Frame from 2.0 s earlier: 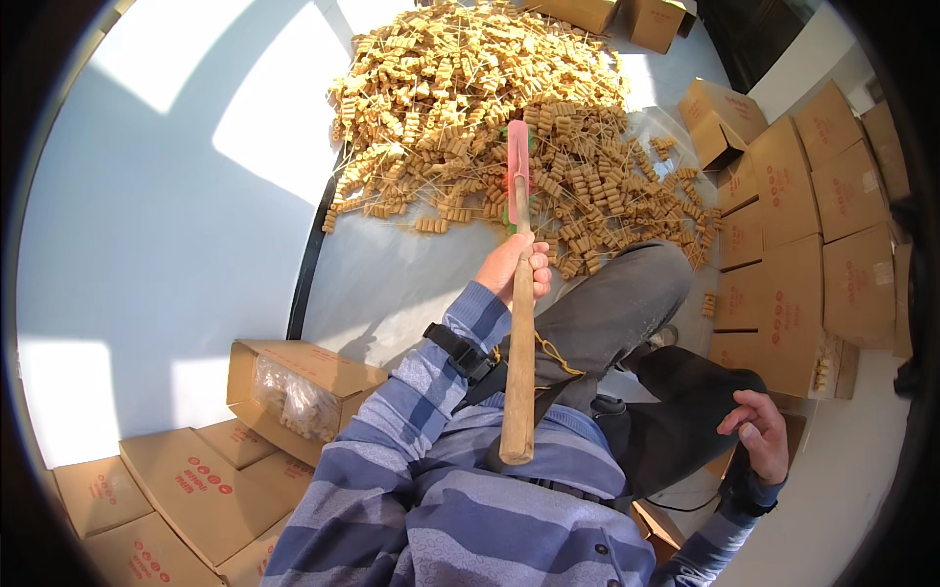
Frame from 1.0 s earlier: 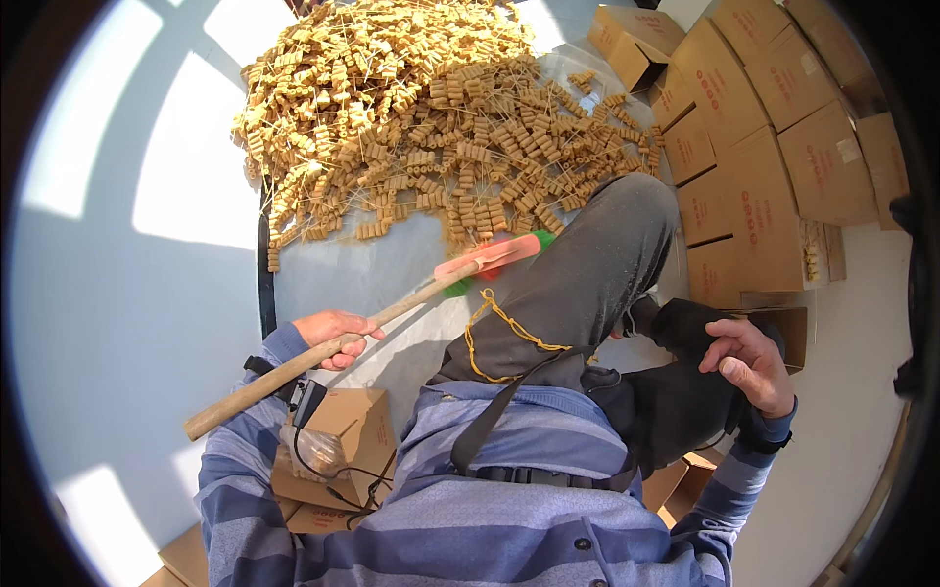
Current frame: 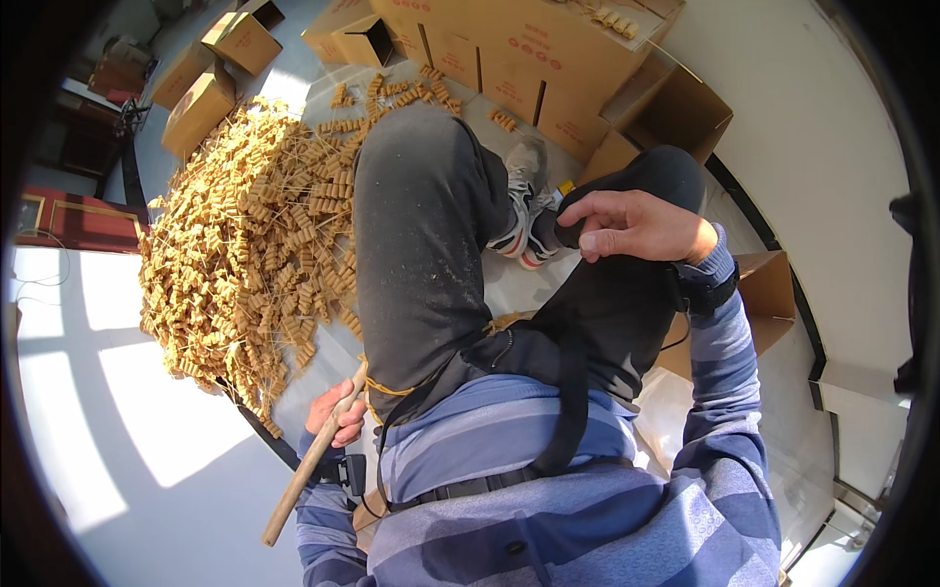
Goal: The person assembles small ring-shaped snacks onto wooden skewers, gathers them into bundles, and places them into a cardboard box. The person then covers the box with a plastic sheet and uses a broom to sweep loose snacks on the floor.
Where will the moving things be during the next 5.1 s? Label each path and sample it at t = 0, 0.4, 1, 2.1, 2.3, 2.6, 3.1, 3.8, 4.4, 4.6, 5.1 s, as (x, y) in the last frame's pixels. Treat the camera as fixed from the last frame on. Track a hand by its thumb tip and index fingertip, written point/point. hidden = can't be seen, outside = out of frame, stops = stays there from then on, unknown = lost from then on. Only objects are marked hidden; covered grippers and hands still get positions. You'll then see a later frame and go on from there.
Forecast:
wooden-handled broom with red and green bristles: (352, 393) (324, 322) (348, 388) (428, 179) (423, 173) (354, 155) (265, 186) (301, 235) (218, 207) (260, 197) (223, 110)
left hand: (340, 379)/(355, 400) (300, 346)/(325, 350) (345, 370)/(349, 391) (393, 201)/(420, 215) (395, 194)/(420, 204) (313, 207)/(340, 205) (244, 274)/(274, 265) (288, 260)/(306, 269) (217, 269)/(239, 266) (256, 266)/(278, 265) (270, 131)/(280, 141)
right hand: (585, 240)/(563, 223) (606, 258)/(585, 236) (615, 249)/(594, 235) (580, 242)/(561, 229) (549, 235)/(534, 226) (526, 236)/(518, 230) (543, 246)/(540, 236) (541, 246)/(537, 235) (543, 246)/(538, 235) (540, 239)/(530, 229) (433, 284)/(430, 257)

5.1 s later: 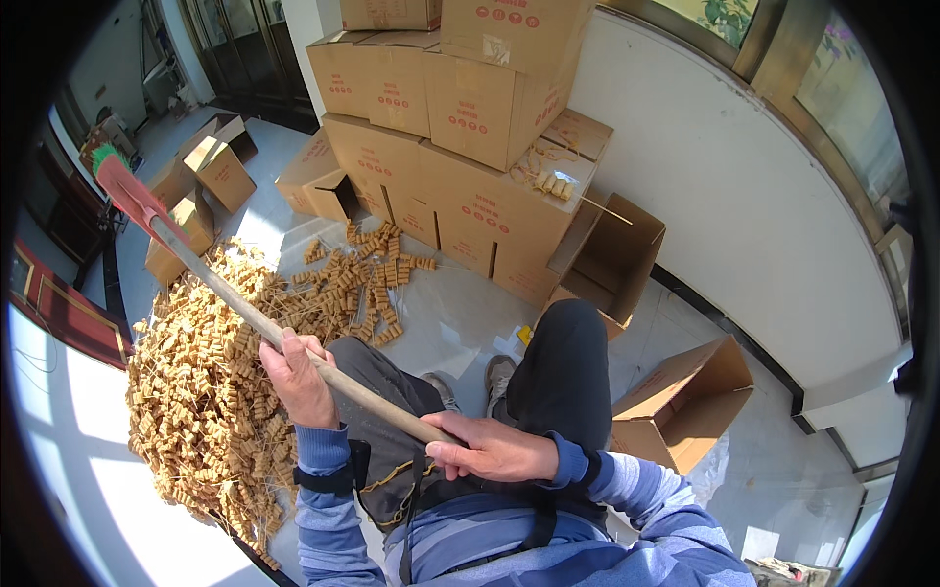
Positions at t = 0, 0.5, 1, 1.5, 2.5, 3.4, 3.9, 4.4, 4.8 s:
wooden-handled broom with red and green bristles: (250, 313) (506, 115) (687, 350) (643, 379) (657, 359) stops
open empty cardboard box: (686, 406) (686, 406) (686, 406) (686, 406) (679, 400) (604, 395) (418, 368) (392, 395) (419, 335)
left hand: (284, 328)/(291, 334) (354, 359)/(335, 313) (389, 372)/(397, 349) (367, 383)/(376, 363) (335, 414)/(341, 401) (290, 434)/(292, 414) (344, 427)/(341, 401) (352, 432)/(345, 405) (412, 414)/(397, 388)
right hand: (431, 453)/(423, 429) (593, 412)/(619, 392) (611, 423)/(607, 432) (581, 393)/(579, 403) (658, 398)/(662, 396) unknown

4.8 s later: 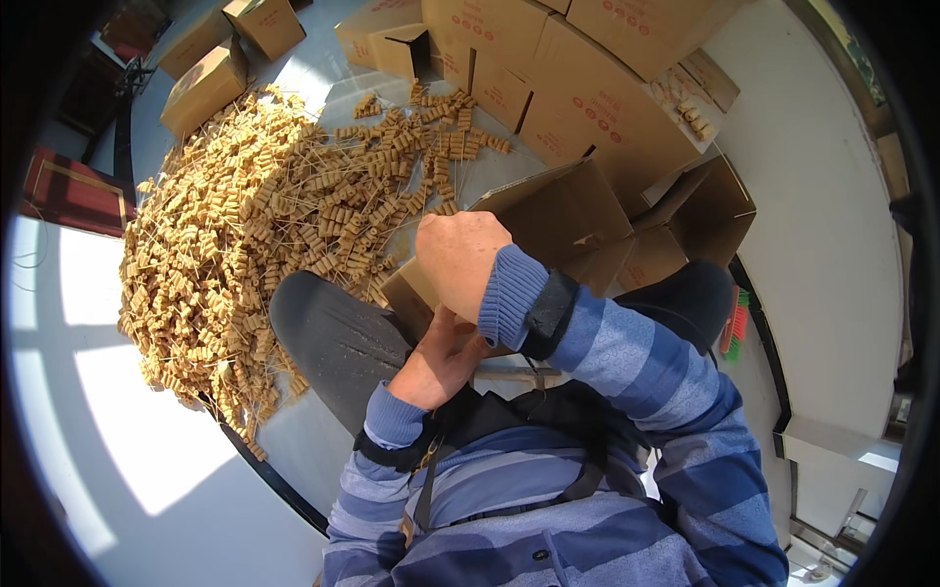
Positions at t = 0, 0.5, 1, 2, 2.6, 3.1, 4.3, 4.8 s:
open empty cardboard box: (529, 242) (513, 254) (430, 246) (460, 257) (458, 262) (477, 261) (490, 260) (487, 258)
clear plastic bag: (698, 466) (698, 466) (698, 466) (720, 430) (688, 394) (690, 394) (673, 399) (700, 391)
left hand: (482, 335)/(465, 295) (420, 315)/(381, 283) (333, 283)/(313, 251) (371, 283)/(362, 263) (378, 288)/(370, 266) (397, 300)/(388, 275) (398, 304)/(392, 282) (404, 302)/(396, 281)
right hand: (445, 266)/(448, 252) (666, 340)/(642, 317) (671, 443)/(683, 444) (680, 437)/(684, 445) (611, 388)/(607, 393) (676, 411)/(682, 413) (660, 382)/(662, 380) (677, 377)/(676, 387)

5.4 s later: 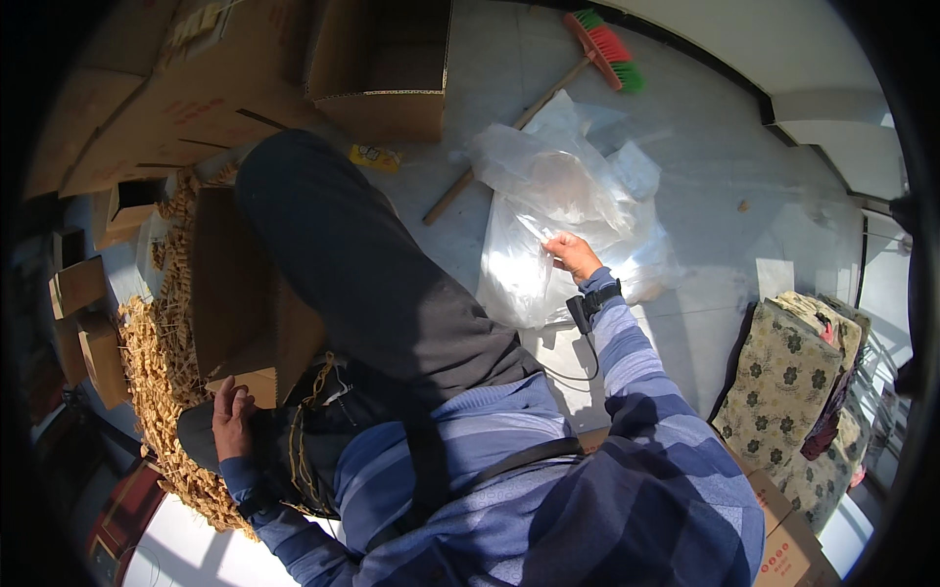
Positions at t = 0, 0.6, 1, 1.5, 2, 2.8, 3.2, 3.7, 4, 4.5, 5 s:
clear plastic bag: (543, 220) (617, 247) (480, 365) (308, 317) (292, 330) (290, 342) (288, 340) (250, 360) (234, 369) (248, 355) (252, 356)
left hand: (239, 394)/(233, 377) (232, 391)/(226, 369) (339, 499)/(313, 371) (222, 380)/(233, 362) (194, 428)/(203, 415) (204, 480)/(207, 464) (211, 481)/(216, 467) (194, 488)/(189, 483) (289, 325)/(300, 311) (355, 379)/(354, 359) (380, 352)/(371, 336)
right hand: (544, 241)/(545, 246) (769, 179)/(752, 179) (451, 411)/(451, 373) (349, 506)/(318, 480) outside (422, 147)/(388, 205) (400, 208)/(398, 200) (387, 259)/(408, 233) (371, 335)/(391, 291) (394, 304)/(404, 275) (456, 361)/(466, 345)

